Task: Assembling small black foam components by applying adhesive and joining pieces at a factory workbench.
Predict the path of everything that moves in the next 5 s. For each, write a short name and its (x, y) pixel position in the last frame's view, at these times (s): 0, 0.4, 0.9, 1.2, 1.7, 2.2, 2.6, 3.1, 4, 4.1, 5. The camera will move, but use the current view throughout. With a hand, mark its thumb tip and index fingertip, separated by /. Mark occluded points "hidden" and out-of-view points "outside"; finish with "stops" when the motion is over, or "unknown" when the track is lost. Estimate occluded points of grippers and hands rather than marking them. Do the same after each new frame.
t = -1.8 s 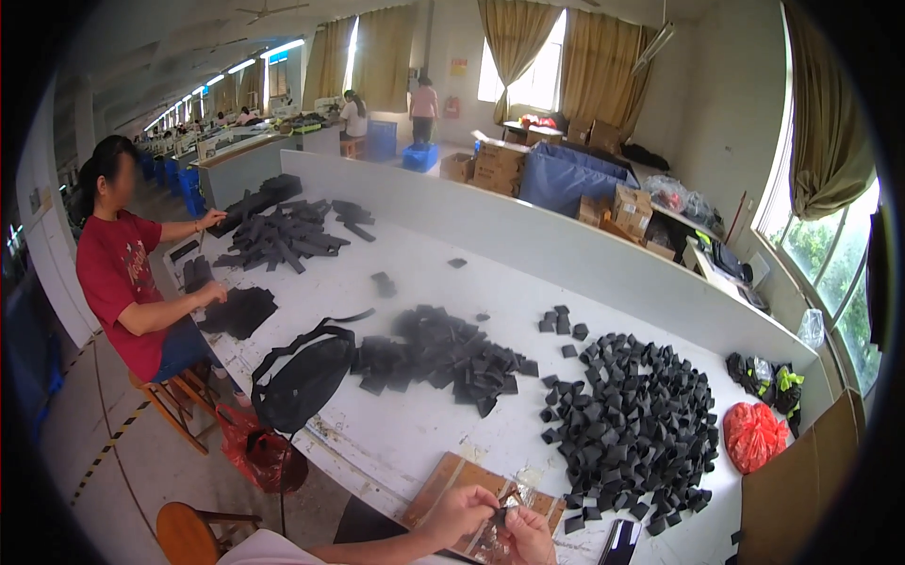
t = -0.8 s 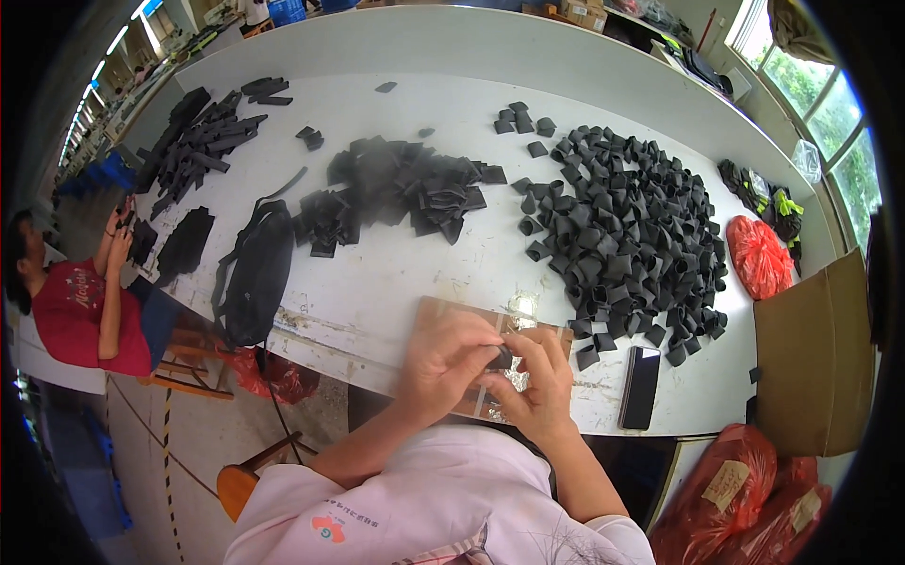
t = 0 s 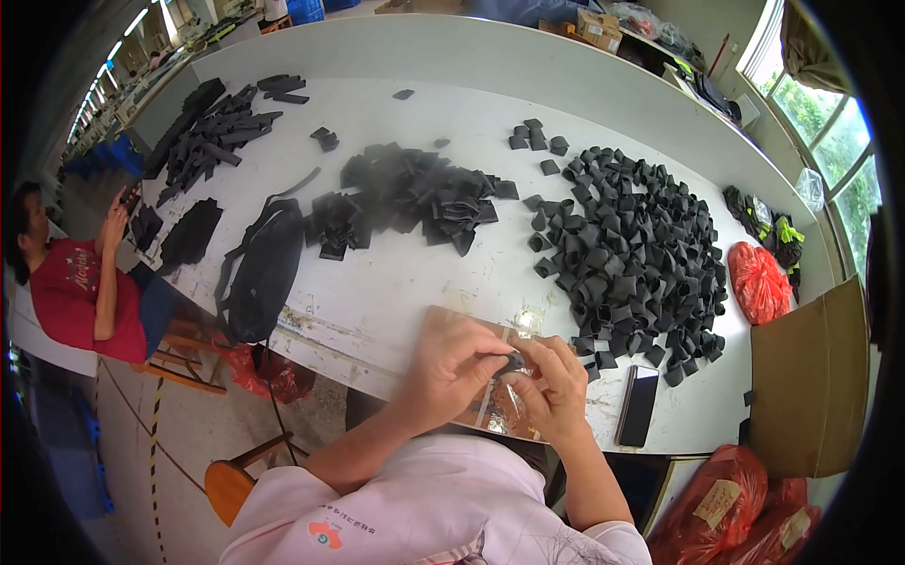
bunch of flat black foam pieces: (338, 225) (338, 225) (338, 225) (338, 225) (336, 217) (335, 235) (408, 316) (445, 331) (437, 323) stops
small black foam sleeve: hidden hidden hidden hidden hidden hidden hidden hidden (489, 402) (498, 395) (512, 381)
left hand: (497, 357)/(501, 350) (480, 353)/(483, 351) (506, 364)/(514, 352) (513, 367)/(515, 351) (376, 241)/(345, 203) (335, 257)/(340, 241) (412, 339)/(415, 316) (449, 330)/(424, 290) (481, 377)/(487, 375) (482, 376)/(488, 370) (493, 390)/(492, 387)
right hand: (512, 373)/(515, 354) (506, 367)/(504, 354) (515, 375)/(516, 360) (526, 372)/(525, 360) (599, 309)/(611, 294) (570, 361)/(575, 357) (567, 357)/(569, 353) (567, 361)/(567, 359) (491, 412)/(498, 407) (494, 410)/(504, 408) (500, 407)/(509, 394)

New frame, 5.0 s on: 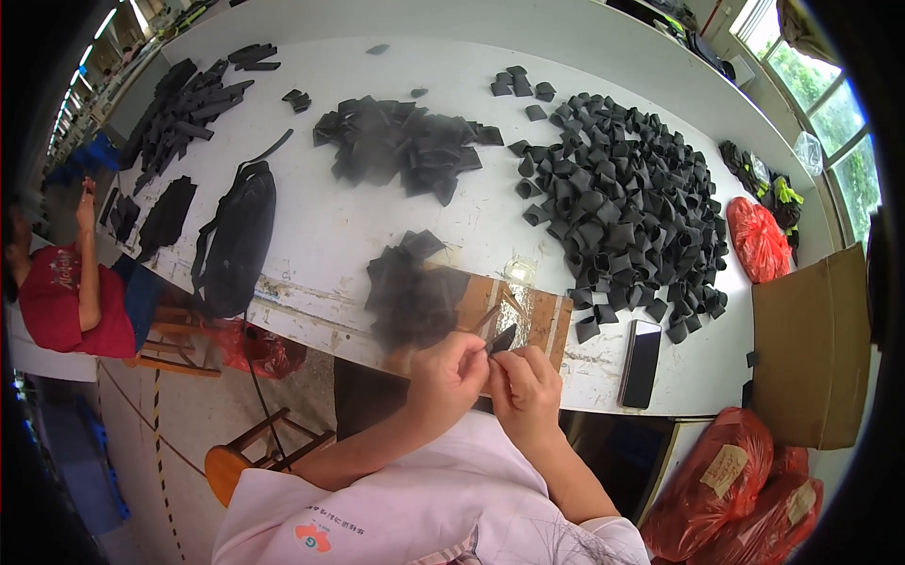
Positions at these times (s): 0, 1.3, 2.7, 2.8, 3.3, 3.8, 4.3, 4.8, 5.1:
small black foam sleeve: (502, 340) (485, 318) (487, 315) (487, 312) (465, 312) (574, 296) (582, 333) (570, 303) (511, 294)
left hand: (482, 351)/(480, 348) (465, 311)/(474, 291) (461, 307)/(466, 291) (476, 316)/(484, 294) (447, 303)/(444, 287) (438, 328)/(439, 325) (445, 334)/(449, 329) (454, 341)/(458, 337) (419, 328)/(423, 318)
right hand: (490, 370)/(499, 355) (504, 289)/(496, 310) (499, 330)/(504, 319) (499, 328)/(504, 315) (489, 306)/(498, 296) (592, 285)/(592, 300) (604, 298)/(608, 299) (580, 318)/(595, 315) (528, 309)/(545, 300)

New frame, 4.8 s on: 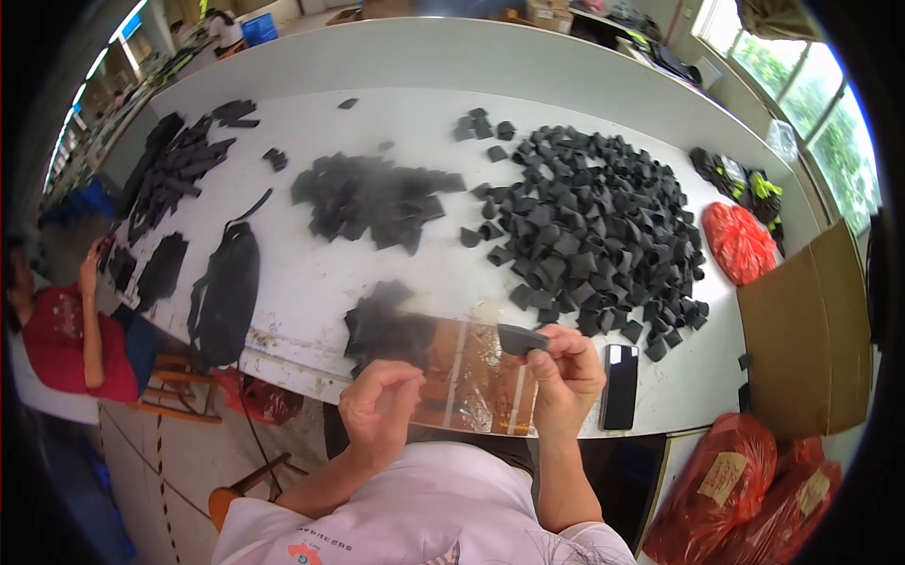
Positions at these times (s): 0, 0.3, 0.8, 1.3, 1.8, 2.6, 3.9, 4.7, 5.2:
small black foam sleeve: (520, 339) (457, 337) (447, 352) (440, 351) (466, 340) hidden hidden hidden hidden
small black foam sleeve: hidden hidden hidden hidden hidden (391, 297) (450, 378) (444, 364) (427, 351)
left hand: (413, 381)/(416, 378) (379, 372)/(382, 363) (435, 349)/(441, 344) (427, 346)/(429, 345) (381, 316)/(381, 306) (378, 295)/(374, 291) (435, 379)/(432, 367) (424, 361)/(430, 345) (399, 345)/(404, 344)
right hand: (532, 352)/(547, 348) (473, 349)/(489, 340) (448, 359)/(459, 351) (448, 362)/(449, 353) (488, 332)/(485, 333) (443, 401)/(445, 403) (462, 379)/(459, 373) (457, 347)/(457, 361) (437, 373)/(446, 348)

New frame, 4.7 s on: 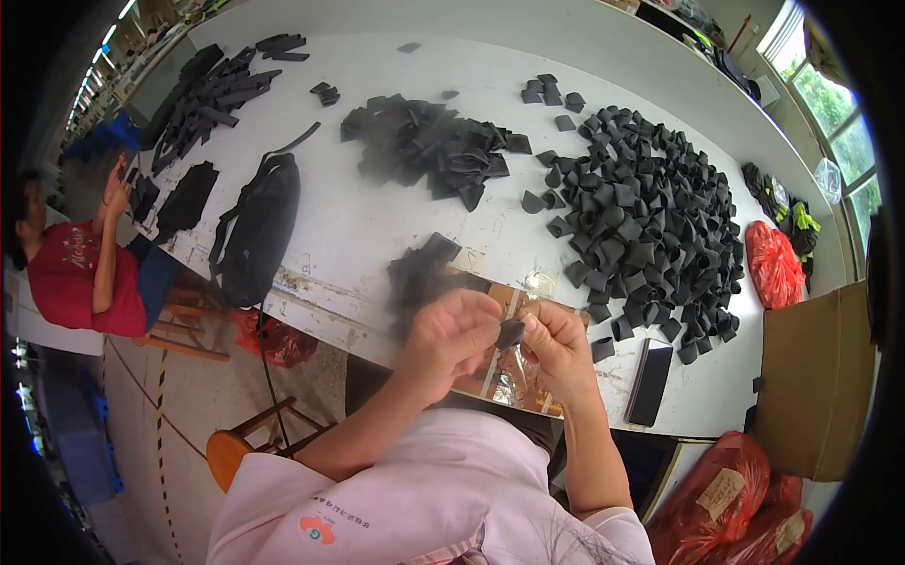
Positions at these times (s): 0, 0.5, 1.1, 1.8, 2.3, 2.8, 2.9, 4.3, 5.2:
small black foam sleeve: (511, 333) (502, 319) (496, 326) (613, 283) hidden hidden hidden hidden hidden
small black foam sleeve: (441, 249) (441, 249) (441, 249) (441, 249) (454, 253) (496, 355) (494, 352) (511, 333) (497, 327)
left hand: (491, 328)/(500, 311) (476, 308)/(479, 308) (465, 319)/(467, 317) (458, 282)/(456, 273) (442, 253)/(437, 248) (488, 352)/(485, 351) (490, 350)/(487, 352) (497, 318)/(504, 296) (465, 316)/(471, 313)
right hand: (527, 317)/(523, 332) (505, 344)/(522, 319) (522, 333)/(524, 321) (585, 299)/(579, 290) (506, 364)/(507, 360) (509, 375)/(509, 352) (510, 376)/(511, 354) (527, 314)/(519, 329) (522, 337)/(526, 318)

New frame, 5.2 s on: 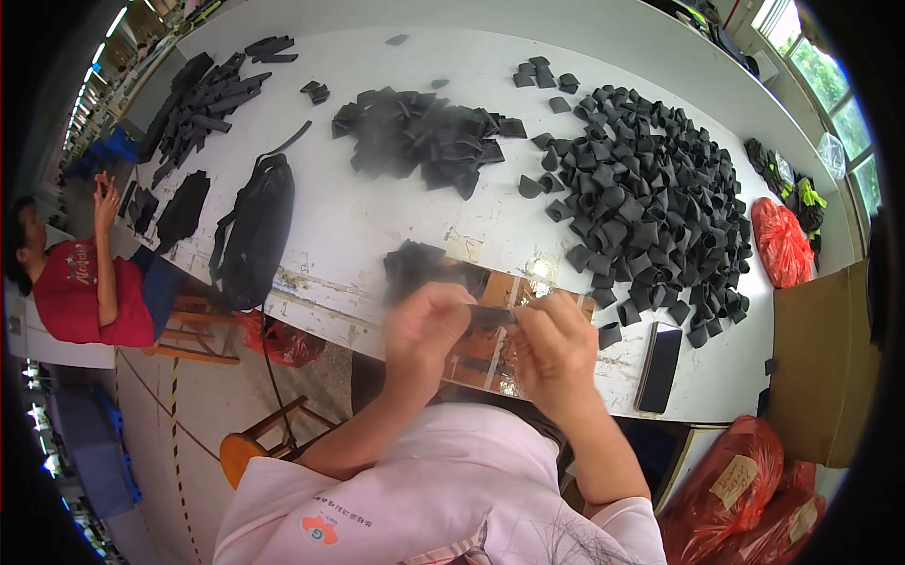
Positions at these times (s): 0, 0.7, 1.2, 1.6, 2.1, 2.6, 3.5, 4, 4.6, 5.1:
small black foam sleeve: hidden (469, 277) (489, 327) (492, 350) (500, 323) (496, 316) hidden hidden hidden hidden
left hand: (458, 308)/(465, 304) (459, 282)/(446, 286) (482, 348)/(483, 351) (476, 351)/(479, 329) (478, 312)/(493, 293) (472, 297)/(478, 296) (473, 332)/(467, 315) (424, 306)/(423, 302) (448, 335)/(455, 336) (478, 351)/(476, 352)
right hand: (519, 327)/(522, 307) (510, 344)/(503, 359) (497, 351)/(503, 339) (507, 346)/(508, 348) (522, 291)/(518, 319) (494, 337)/(521, 300) (546, 321)/(531, 330) (485, 356)/(483, 359) (506, 369)/(509, 351) (488, 378)/(501, 348)

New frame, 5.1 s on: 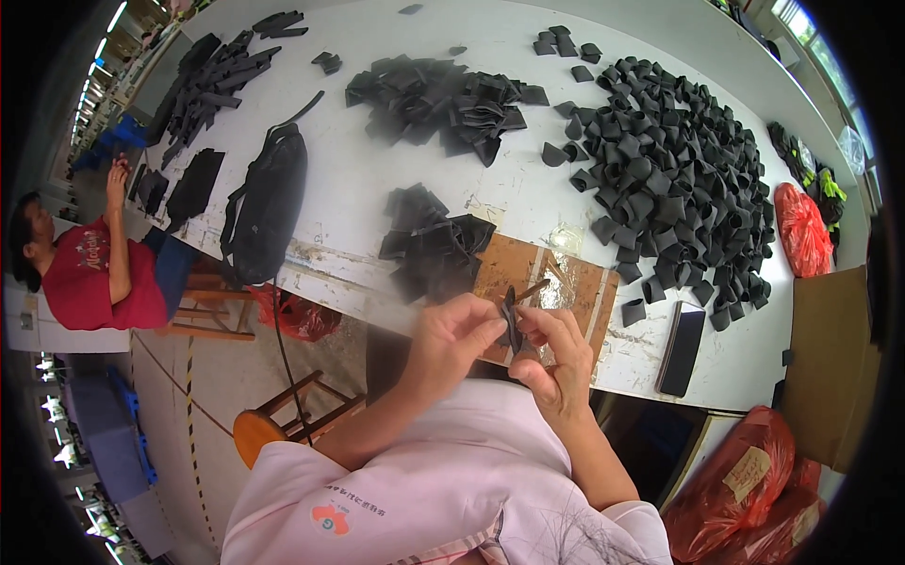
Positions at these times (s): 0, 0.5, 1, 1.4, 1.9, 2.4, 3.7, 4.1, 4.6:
small black foam sleeve: (511, 321) (519, 327) (528, 285) (541, 295) (515, 286) (544, 284) hidden hidden hidden
small black foam sleeve: hidden hidden hidden hidden hidden hidden (475, 328) (489, 325) (508, 327)
left hand: (500, 324)/(498, 325) (507, 333)/(504, 315) (500, 281)/(518, 261) (540, 295)/(547, 269) (482, 273)/(494, 271) (540, 291)/(527, 280) (451, 327)/(450, 326) (481, 331)/(481, 330) (495, 325)/(495, 304)
right hand: (510, 353)/(525, 322) (530, 327)/(531, 321) (554, 258)/(548, 292) (531, 311)/(568, 268) (542, 295)/(549, 283) (554, 298)/(552, 277) (488, 319)/(466, 309) (503, 337)/(517, 323) (517, 328)/(519, 326)

